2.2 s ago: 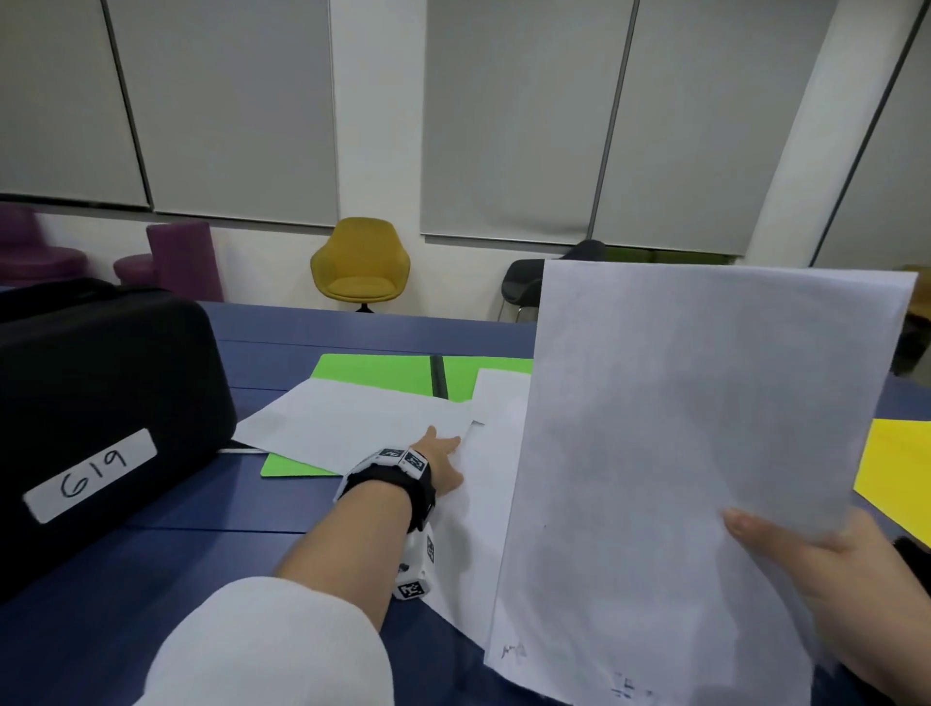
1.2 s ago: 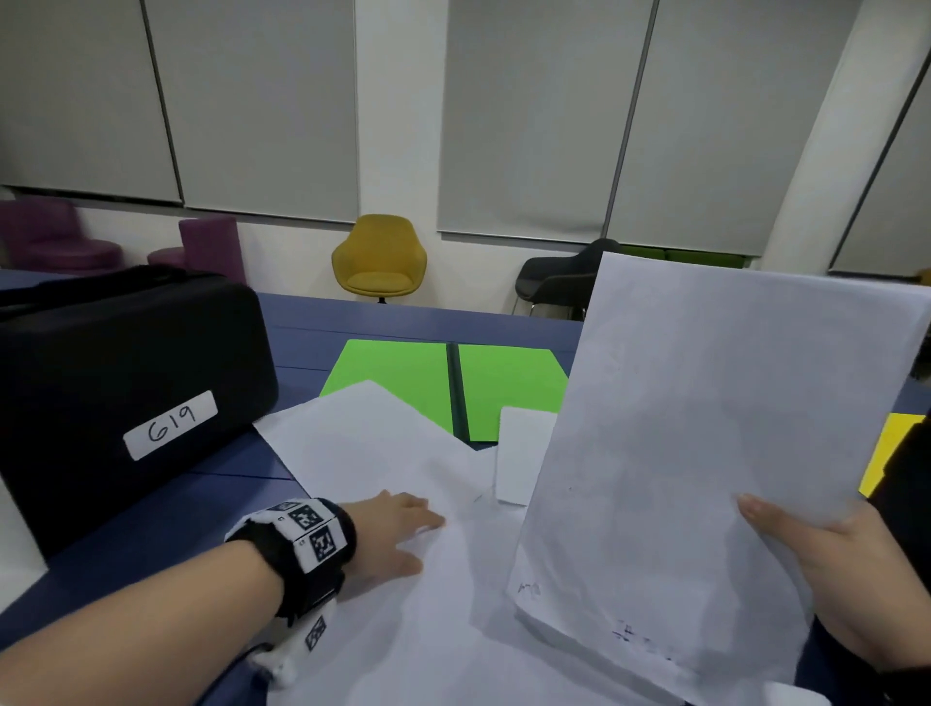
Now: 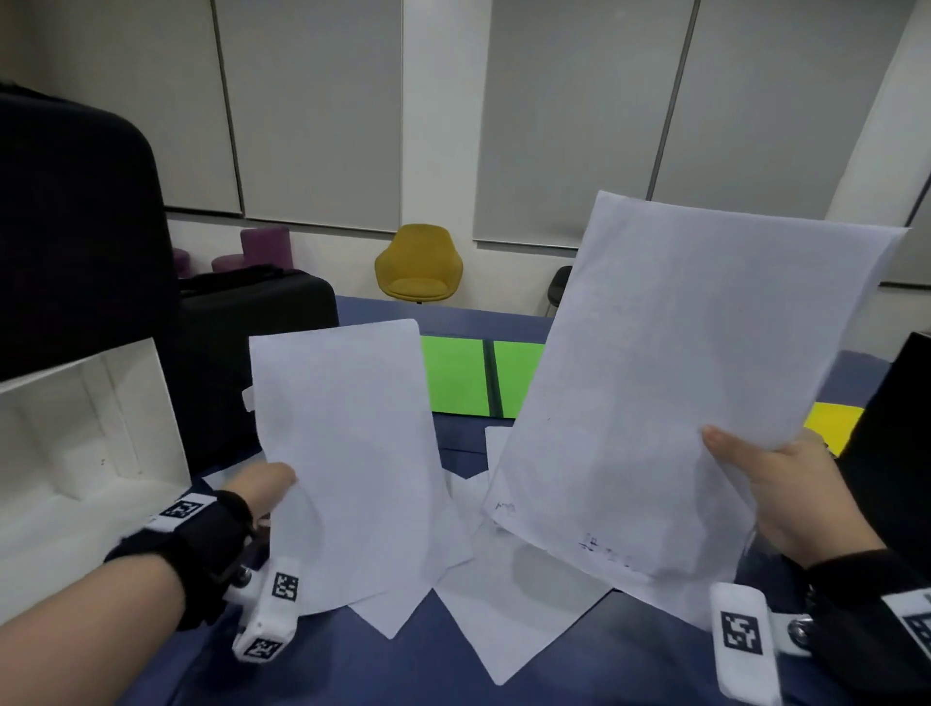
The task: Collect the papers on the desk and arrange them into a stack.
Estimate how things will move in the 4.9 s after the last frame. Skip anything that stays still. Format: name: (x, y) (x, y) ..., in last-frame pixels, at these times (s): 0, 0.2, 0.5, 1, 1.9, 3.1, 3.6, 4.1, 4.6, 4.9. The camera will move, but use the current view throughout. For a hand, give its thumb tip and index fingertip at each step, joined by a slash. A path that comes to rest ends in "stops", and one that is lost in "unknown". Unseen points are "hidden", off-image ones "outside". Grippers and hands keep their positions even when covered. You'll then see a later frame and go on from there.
stack of white papers: (676, 408) (641, 404) (619, 409) (626, 447) (544, 437) (524, 457) (534, 452) (535, 441) (537, 444) (533, 451)
white paper sheet: (349, 463) (345, 513) (366, 521) (348, 511) hidden hidden hidden hidden hidden hidden
white paper sheet: (433, 553) (433, 553) (433, 553) (345, 564) hidden hidden hidden hidden hidden hidden
left hand: (295, 483)/(294, 485) (268, 490)/(258, 481) (337, 495)/(298, 502) (311, 482)/(301, 456) (420, 369)/(451, 378) (445, 372)/(443, 337) (480, 376)/(482, 344) (467, 390)/(469, 368) (470, 396)/(477, 376) (478, 446)/(476, 415)
right hand: (722, 450)/(694, 410) (691, 448)/(666, 404) (665, 444)/(644, 416) (678, 483)/(655, 447) (608, 457)/(597, 417) (587, 452)/(597, 394) (588, 439)/(582, 399) (589, 440)/(586, 410) (584, 462)/(584, 425) (577, 488)/(573, 457)

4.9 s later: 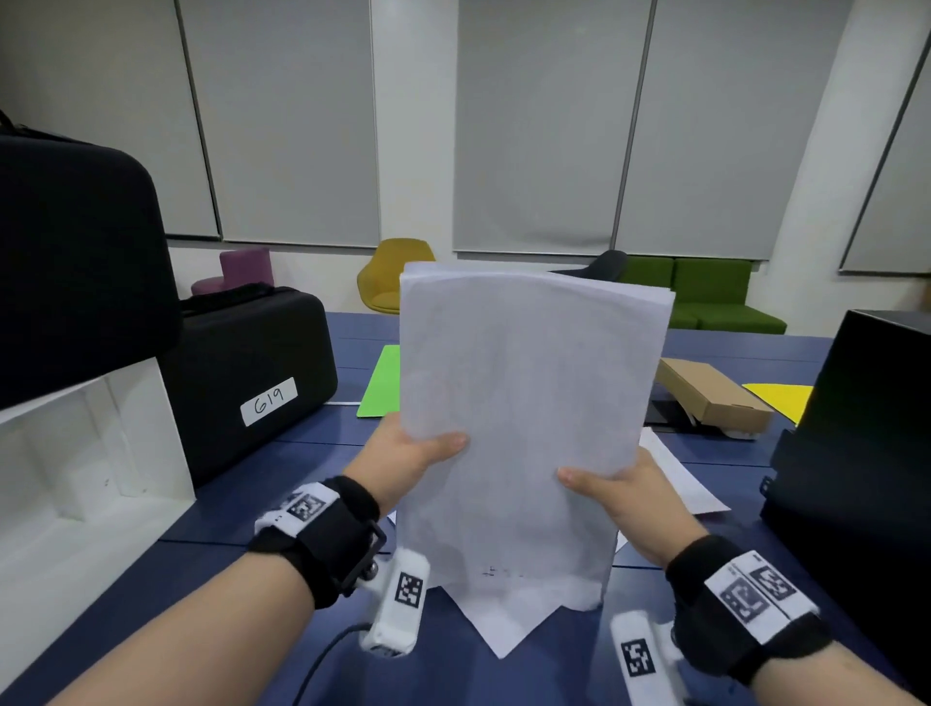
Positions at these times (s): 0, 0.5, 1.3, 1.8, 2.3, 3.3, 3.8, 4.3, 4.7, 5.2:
stack of white papers: (521, 437) (395, 431) (370, 533) (404, 561) (404, 559) (408, 556) (403, 559) (416, 575) (439, 557) (505, 401)
white paper sheet: (675, 475) (675, 475) (526, 507) (574, 514) (587, 520) (624, 559) (568, 468) (405, 595) hidden hidden
white paper sheet: (502, 626) (502, 626) (570, 654) (610, 680) (644, 687) (646, 615) hidden hidden hidden hidden
left hand: (470, 436)/(467, 407) (348, 425)/(350, 408) (316, 515)/(325, 506) (370, 536)/(345, 536) (369, 539)/(345, 536) (372, 531)/(341, 535) (353, 542)/(347, 538) (377, 463)/(380, 487) (374, 530)/(382, 502) (424, 417)/(427, 387)
right hand: (563, 467)/(558, 440) (541, 500)/(556, 478) (584, 555)/(603, 559) (614, 549)/(650, 537) (679, 522)/(701, 513) (685, 525)/(685, 521) (637, 458)/(631, 444) (524, 540)/(523, 543) (492, 530)/(498, 530) (552, 412)/(557, 380)

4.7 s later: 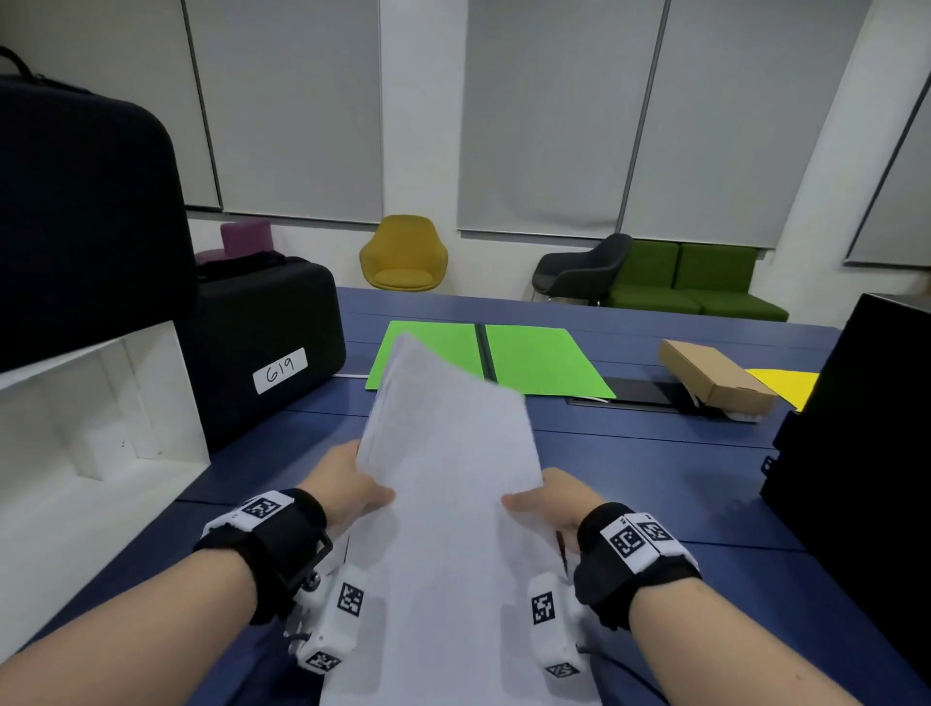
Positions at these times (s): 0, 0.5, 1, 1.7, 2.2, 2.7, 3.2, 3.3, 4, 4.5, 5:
stack of white papers: (448, 524) (522, 373) (533, 405) (533, 404) (531, 406) (530, 404) (529, 402) (527, 404) (528, 405) (525, 399) (537, 404)
left hand: (386, 496)/(393, 471) (441, 387)/(445, 357) (480, 364)/(470, 333) (469, 245)/(473, 227) (458, 248)/(467, 232) (486, 391)/(482, 363) (481, 362)/(479, 334) (487, 382)/(480, 356) (473, 397)/(477, 382) (482, 407)/(478, 382) (492, 332)/(481, 307)
right hand: (500, 500)/(505, 501) (568, 385)/(574, 353) (584, 393)/(591, 348) (612, 274)/(651, 224) (610, 296)/(619, 250) (577, 399)/(575, 366) (588, 385)/(579, 347) (575, 402)/(567, 371) (570, 438)/(558, 418) (569, 429)/(560, 408) (598, 345)/(608, 309)

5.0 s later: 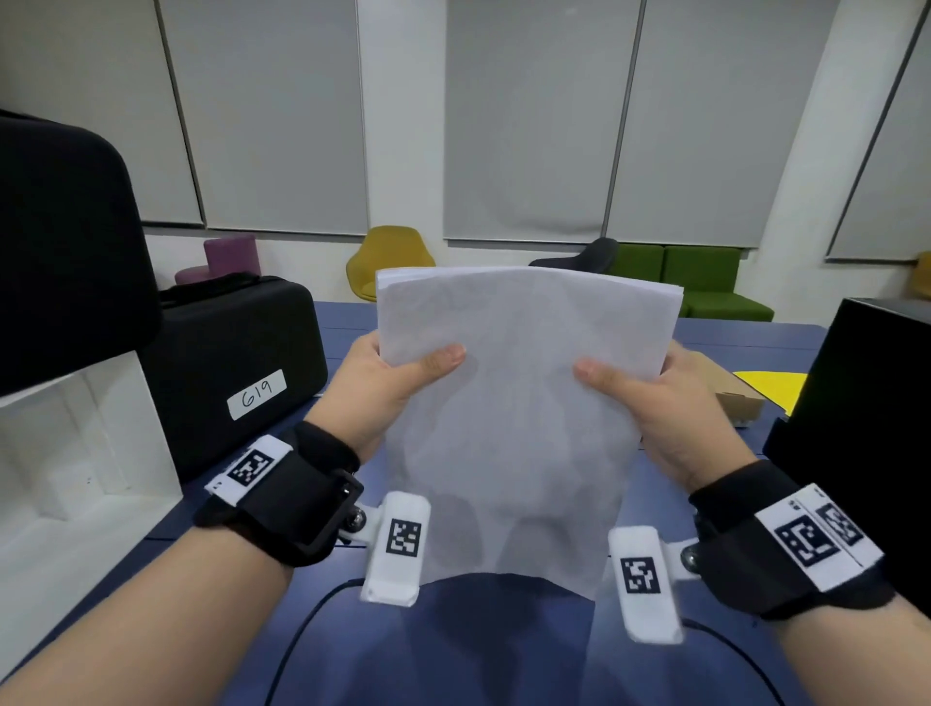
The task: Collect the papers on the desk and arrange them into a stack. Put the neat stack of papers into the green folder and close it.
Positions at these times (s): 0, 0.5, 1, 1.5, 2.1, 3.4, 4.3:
stack of white papers: (516, 429) (512, 436) (518, 435) (509, 371) (515, 340) (515, 388) (607, 371)
green folder: (363, 375) (363, 375) (363, 375) (363, 375) (363, 375) (363, 375) (475, 318)
left hand: (467, 355)/(456, 328) (458, 367)/(461, 339) (460, 356)/(454, 327) (454, 304)/(454, 285) (442, 252)/(447, 290) (472, 391)/(467, 384) (493, 417)/(483, 401)
right hand: (577, 366)/(587, 326) (570, 300)/(580, 262) (594, 355)/(578, 326) (570, 346)/(560, 323) (605, 224)/(566, 298) (549, 416)/(543, 407) (629, 393)/(626, 389)

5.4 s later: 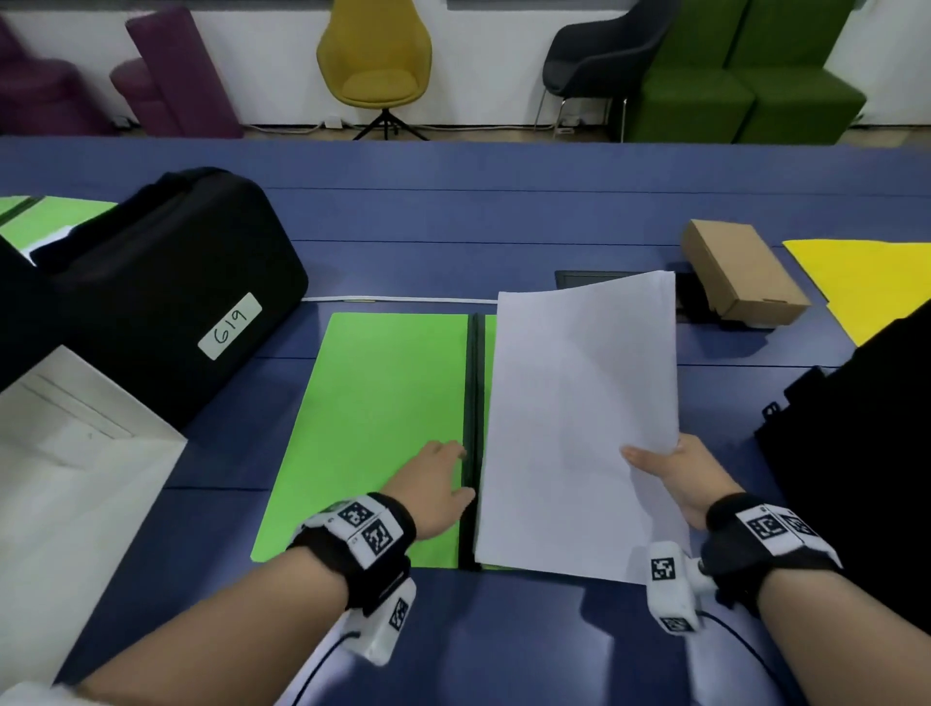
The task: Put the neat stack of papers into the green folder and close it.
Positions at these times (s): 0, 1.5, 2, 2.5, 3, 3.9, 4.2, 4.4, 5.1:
stack of white papers: (582, 429) (552, 432) (549, 432) (551, 434) (553, 434) (544, 428) stops
green folder: (468, 437) (468, 433) (468, 433) (468, 433) (468, 433) (456, 429) (451, 429) (447, 423) (480, 414)
left hand: (471, 486)/(464, 454) (467, 501)/(458, 427) (454, 496)/(484, 443) (475, 554)/(484, 442) (476, 550)/(487, 432) (291, 476)/(260, 493) (251, 479)/(250, 471) (261, 454)/(266, 426) (520, 454)/(506, 353)
right hand: (610, 442)/(613, 435) (592, 443)/(617, 438) (599, 447)/(639, 431) (607, 455)/(634, 438) (609, 464)/(635, 444) (620, 445)/(637, 459) (619, 442)/(640, 459) (620, 440)/(641, 458) (623, 453)/(646, 464)

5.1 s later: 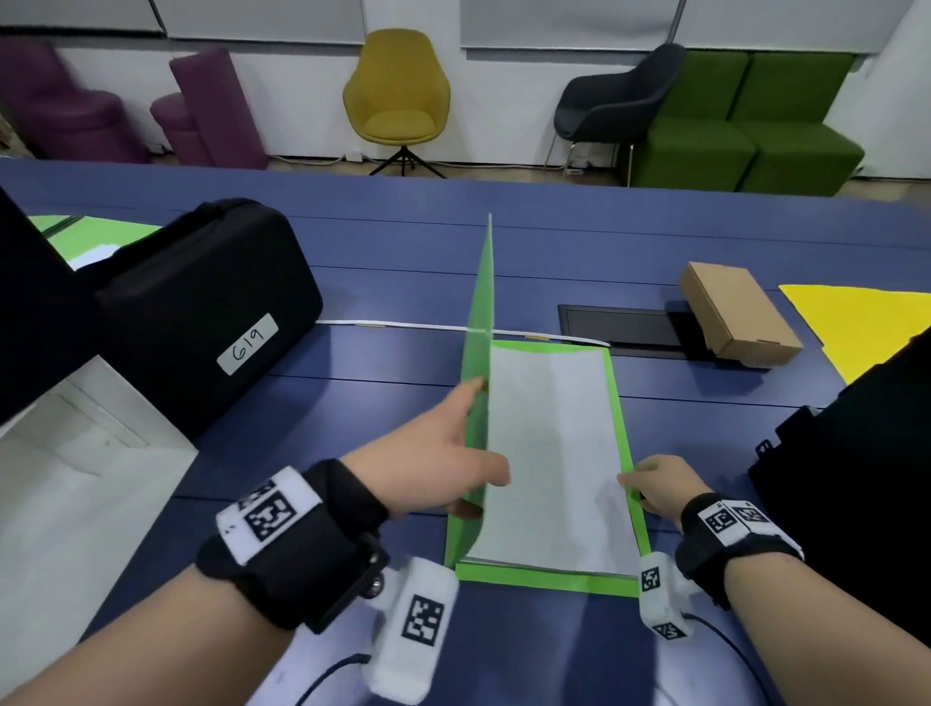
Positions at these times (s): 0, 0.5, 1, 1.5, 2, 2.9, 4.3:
green folder: (480, 437) (552, 451) (524, 452) (499, 448) (501, 394) (496, 346) (500, 304)
left hand: (514, 473)/(506, 379) (645, 488)/(582, 431) (467, 500)/(421, 457) (434, 494)/(390, 457) (446, 429)/(414, 399) (481, 465)/(459, 413) (478, 407)/(470, 377)
right hand: (619, 483)/(641, 495) (644, 471)/(637, 479) (594, 475)/(606, 487) (565, 494)/(581, 483) (561, 426)/(572, 423) (565, 448)/(546, 430) (568, 399)/(555, 399)

